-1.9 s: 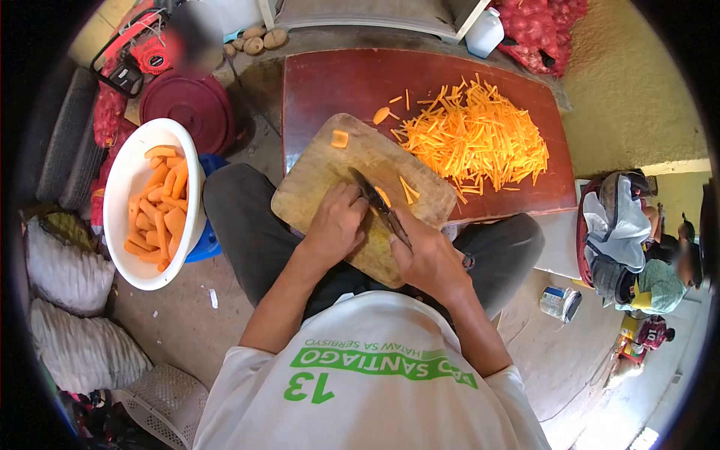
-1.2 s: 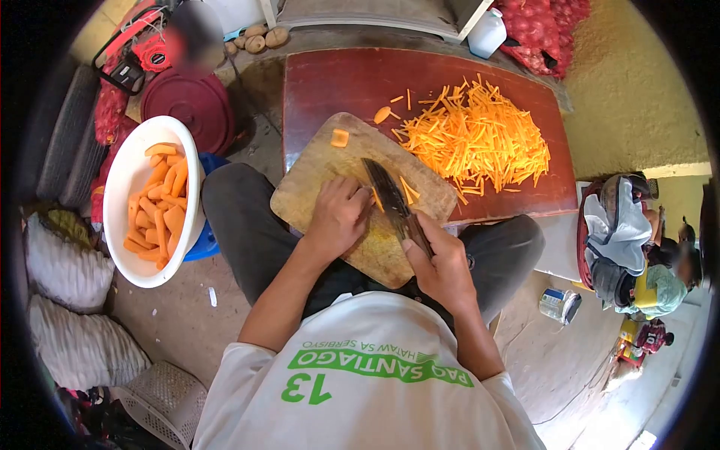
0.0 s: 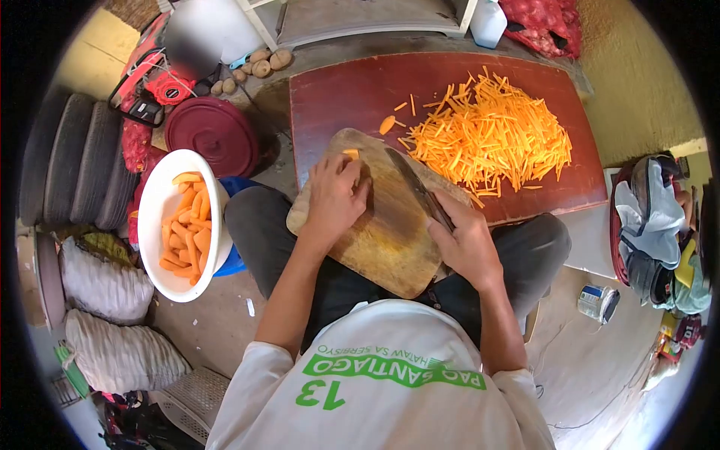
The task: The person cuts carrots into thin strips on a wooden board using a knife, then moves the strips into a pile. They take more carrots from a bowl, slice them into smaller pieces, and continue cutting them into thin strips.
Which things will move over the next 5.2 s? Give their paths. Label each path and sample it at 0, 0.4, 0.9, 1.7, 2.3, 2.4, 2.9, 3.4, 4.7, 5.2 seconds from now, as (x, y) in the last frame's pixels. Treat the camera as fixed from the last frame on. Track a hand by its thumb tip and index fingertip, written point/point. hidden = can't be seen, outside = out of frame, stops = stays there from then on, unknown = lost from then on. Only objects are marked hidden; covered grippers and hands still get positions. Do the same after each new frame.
cleaver knife with wooden handle: (419, 189) (397, 175) (368, 178) (358, 167) (354, 164) (354, 168) (349, 166) (355, 163) (461, 203) (466, 199)
small square carrot piece: (351, 154) (353, 161) (350, 154) (345, 155) (342, 149) (342, 149) (339, 146) hidden hidden hidden
left hand: (365, 180)/(361, 163) (354, 173)/(355, 155) (346, 188)/(350, 169) (342, 184)/(346, 173) (340, 185)/(345, 167) (339, 188)/(343, 170) (340, 181)/(339, 168) (339, 180)/(339, 167) (391, 127)/(390, 119) (387, 127)/(388, 119)
right hand: (431, 223)/(432, 195) (410, 203)/(411, 175) (385, 218)/(382, 182) (370, 191)/(369, 167) (367, 190)/(365, 166) (364, 193)/(363, 170) (364, 190)/(366, 172) (371, 191)/(374, 173) (466, 239)/(474, 206) (471, 234)/(480, 198)

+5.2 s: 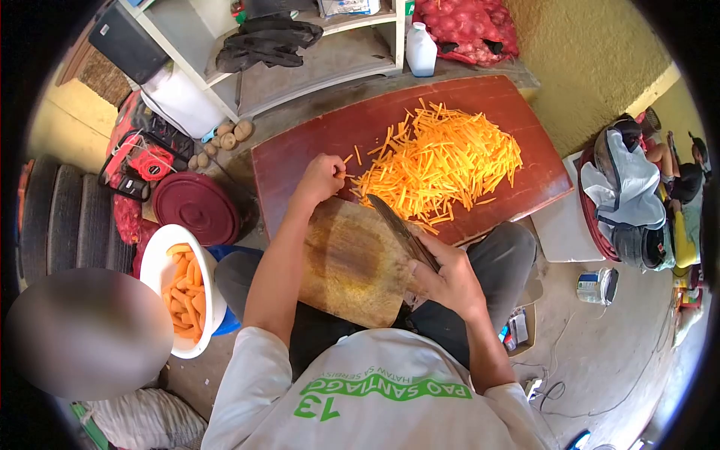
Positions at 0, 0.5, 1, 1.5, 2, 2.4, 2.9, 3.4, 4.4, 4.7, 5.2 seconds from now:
cleaver knife with wooden handle: (403, 234) (381, 210) (359, 196) (356, 222) (361, 230) (349, 235) (342, 245) (337, 239) (330, 234) (336, 236) (335, 237)
oval carrot slice: (340, 174) (335, 176) (331, 180) (329, 209) (326, 222) (324, 223) (325, 215) (325, 216) (319, 215) (325, 215) hidden
left hand: (339, 181)/(339, 173) (333, 179)/(334, 169) (328, 179)/(330, 163) (321, 210)/(326, 187) (326, 231)/(323, 212) (325, 229)/(325, 218) (323, 236)/(323, 227) (324, 236)/(322, 227) (322, 235)/(319, 230) stops
right hand: (414, 264)/(416, 230) (388, 199)/(389, 208) (361, 194)/(366, 194) (379, 240)/(370, 222) (386, 251)/(369, 224) (365, 258)/(358, 232) (356, 274)/(353, 246) (347, 265)/(345, 239) (341, 260)/(342, 239) (345, 260)/(346, 241) (349, 261)/(347, 238)

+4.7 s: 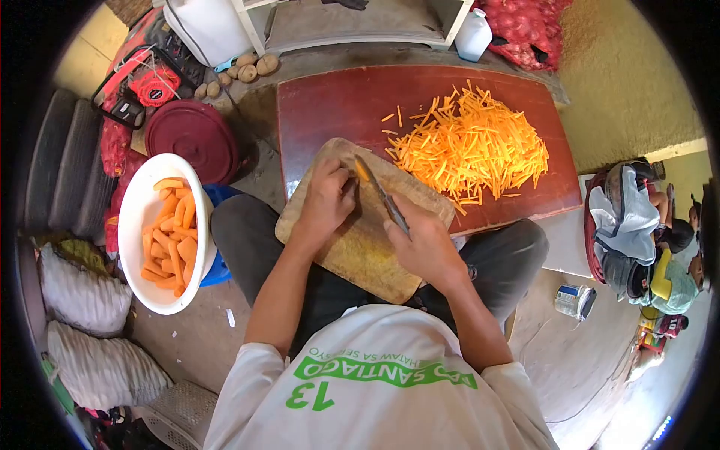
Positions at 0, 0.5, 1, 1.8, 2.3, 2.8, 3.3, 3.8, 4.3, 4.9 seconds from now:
cleaver knife with wooden handle: (381, 195) (378, 197) (371, 198) (374, 198) (374, 197) (377, 221) (389, 229) (388, 229) (458, 173) (440, 189)
oval carrot slice: (361, 170) hidden hidden (360, 179) (361, 179) (374, 198) (379, 204) (380, 195) hidden hidden
left hand: (352, 188)/(350, 183) (353, 186)/(351, 178) (346, 183)/(343, 179) (346, 184)/(343, 178) (345, 182)/(345, 173) (371, 198)/(372, 170) (386, 212)/(386, 181) (349, 174)/(353, 164) (338, 173)/(337, 163) (336, 168)/(338, 162)
right hand: (387, 223)/(391, 203) (389, 225)/(389, 200) (383, 225)/(383, 200) (382, 223)/(382, 194) (386, 223)/(383, 193) (403, 252)/(391, 225) (403, 262)/(391, 233) (412, 268)/(405, 239) (462, 197)/(468, 176) (472, 194)/(457, 180)

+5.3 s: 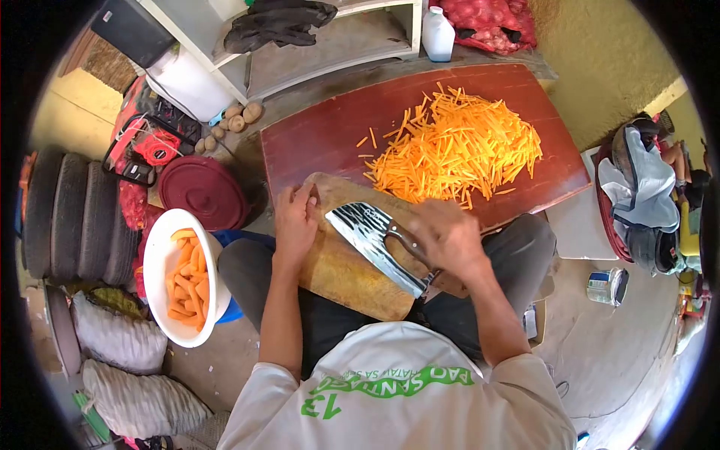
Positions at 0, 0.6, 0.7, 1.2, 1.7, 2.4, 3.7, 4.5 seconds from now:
pile of carrot strips: (459, 148) (459, 148) (458, 145) (472, 139) (493, 131) (476, 134) (477, 128) (465, 139)
left hand: (311, 200)/(311, 184) (307, 212)/(308, 192) (308, 213)/(309, 192) (308, 211)/(308, 192) (309, 212)/(310, 191) (310, 212)/(308, 194) (310, 216)/(306, 198) (313, 214)/(310, 192)
right hand: (415, 224)/(418, 217) (427, 219)/(430, 213) (410, 205)/(404, 190) (399, 179)/(388, 162) (441, 145)/(435, 130) (361, 165)/(347, 149) (426, 160)/(417, 155) (433, 204)/(418, 191)

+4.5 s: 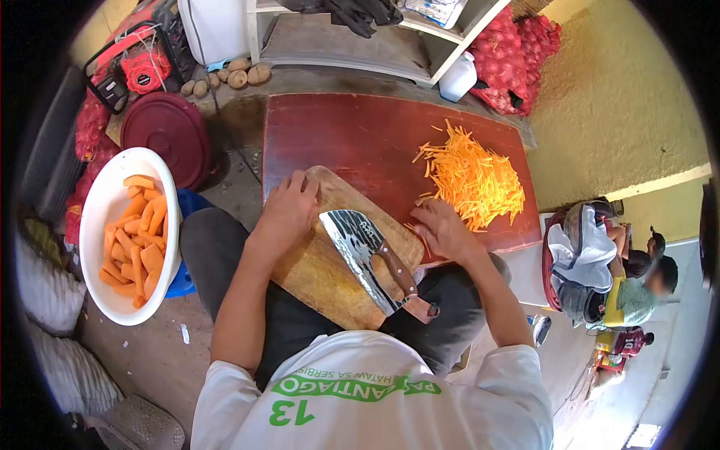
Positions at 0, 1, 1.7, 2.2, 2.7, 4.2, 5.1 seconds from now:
left hand: (310, 203)/(315, 180) (311, 201)/(314, 181) (310, 205)/(312, 182) (311, 203)/(310, 182) (312, 211)/(310, 183) (154, 250)/(143, 254) (145, 248)/(136, 240)
right hand: (426, 226)/(417, 211) (447, 203)/(445, 195) (452, 229)/(447, 219) (445, 199)/(442, 181) (495, 186)/(454, 164) (426, 222)/(426, 210) (407, 309)/(414, 279)

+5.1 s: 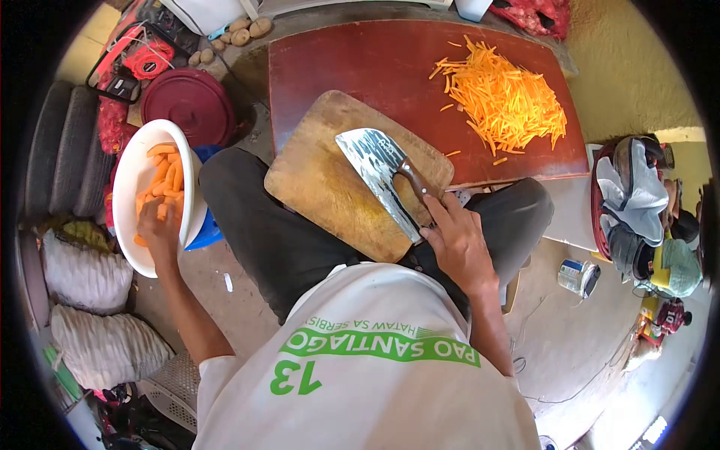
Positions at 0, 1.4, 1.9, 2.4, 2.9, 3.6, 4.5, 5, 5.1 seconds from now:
cleaver knife with wooden handle: (384, 174) (385, 174) (384, 171) (385, 172) (385, 178) (448, 172) (381, 174) (367, 167) (362, 162)
large peeled carrot chunk: (175, 210) (175, 210) (175, 210) (172, 206) (154, 209) (366, 159) (362, 157) (360, 154) (357, 153)
left hand: (169, 204)/(161, 198) (310, 287)/(316, 288) (311, 308)/(317, 307) (175, 208)/(166, 201) (156, 207)/(142, 194) (361, 184)/(352, 162) (357, 185)/(350, 160) (354, 183)/(349, 157) (351, 181)/(345, 154)
right hand: (427, 233)/(431, 198) (424, 213)/(424, 186) (424, 211)/(424, 179) (419, 204)/(424, 170) (419, 199)/(427, 174) (455, 210)/(461, 180) (402, 217)/(405, 179) (387, 210)/(393, 185) (381, 204)/(387, 178)

